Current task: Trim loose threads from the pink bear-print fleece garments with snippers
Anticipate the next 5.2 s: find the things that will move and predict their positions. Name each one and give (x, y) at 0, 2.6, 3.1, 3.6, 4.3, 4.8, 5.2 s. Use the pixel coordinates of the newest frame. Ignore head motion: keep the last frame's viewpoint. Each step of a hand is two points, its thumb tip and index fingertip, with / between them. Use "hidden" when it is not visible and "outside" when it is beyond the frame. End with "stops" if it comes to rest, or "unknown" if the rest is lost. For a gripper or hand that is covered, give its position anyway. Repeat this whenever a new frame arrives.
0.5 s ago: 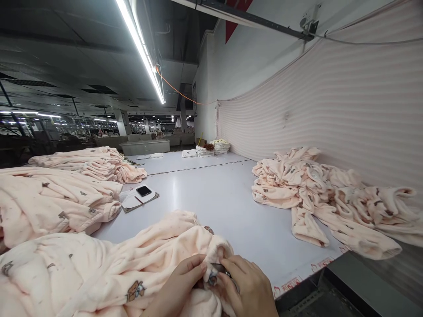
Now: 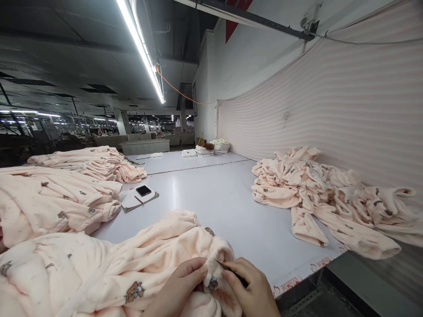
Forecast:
black thread snippers: (231, 271) hidden (212, 269) (214, 257) (227, 240) (224, 243) (216, 258)
pink bear-print fleece garment: (165, 267) (151, 291) (163, 275) (156, 279) (154, 268) (154, 271) (150, 274)
right hand: (226, 272)/(219, 267) (181, 243)/(181, 249) (197, 271)/(197, 263) (212, 257)/(209, 251) (214, 238)/(214, 249) (227, 246)/(218, 230) (209, 256)/(204, 265)

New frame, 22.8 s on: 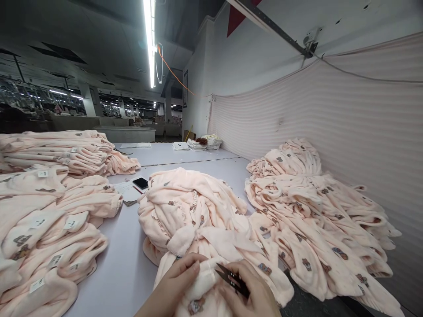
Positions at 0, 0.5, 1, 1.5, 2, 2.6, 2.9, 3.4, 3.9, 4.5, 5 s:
black thread snippers: (233, 279) (230, 272) (253, 279) (273, 301) (263, 308) (258, 300) (244, 280) (241, 294) (272, 285) (260, 308) (249, 303)
pink bear-print fleece garment: (204, 289) (205, 294) (200, 295) (219, 305) (237, 311) (230, 303) (222, 303) (220, 306) outside (238, 308) (225, 308)
left hand: (203, 261)/(210, 261) (203, 268)/(210, 260) (197, 250)/(196, 239) (223, 265)/(222, 266) (235, 293)/(238, 299) (213, 299)/(219, 271) (215, 282)/(222, 288) (220, 281)/(225, 278) (235, 316)/outside (237, 307)/(229, 313) (219, 303)/(220, 307)
right hand: (224, 279)/(222, 274) (229, 278)/(221, 269) (245, 274)/(240, 268) (266, 300)/(261, 288) (254, 309)/(250, 296) (259, 305)/(251, 296) (245, 282)/(245, 288) (239, 295)/(232, 278) (276, 294)/(266, 286) (248, 300)/(248, 305) (243, 313)/(237, 295)

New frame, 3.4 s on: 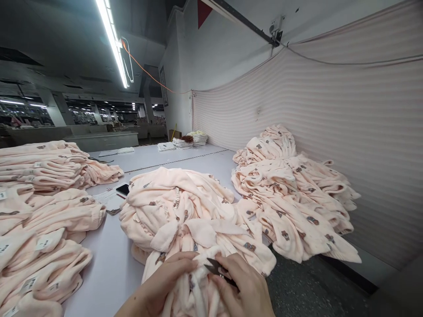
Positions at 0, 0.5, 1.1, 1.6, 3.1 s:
black thread snippers: (221, 271) (249, 257) (240, 279) (230, 278) (254, 274)
pink bear-print fleece garment: (202, 286) (231, 291) (221, 285) (208, 287) (227, 292)
left hand: (201, 265)/(206, 261) (217, 292)/(220, 295) (219, 283)/(212, 290) (202, 284)/(203, 287) (214, 284)/(216, 287)
right hand: (219, 273)/(213, 260) (251, 264)/(245, 260) (229, 276)/(230, 280) (225, 287)/(219, 274) (249, 281)/(247, 277)

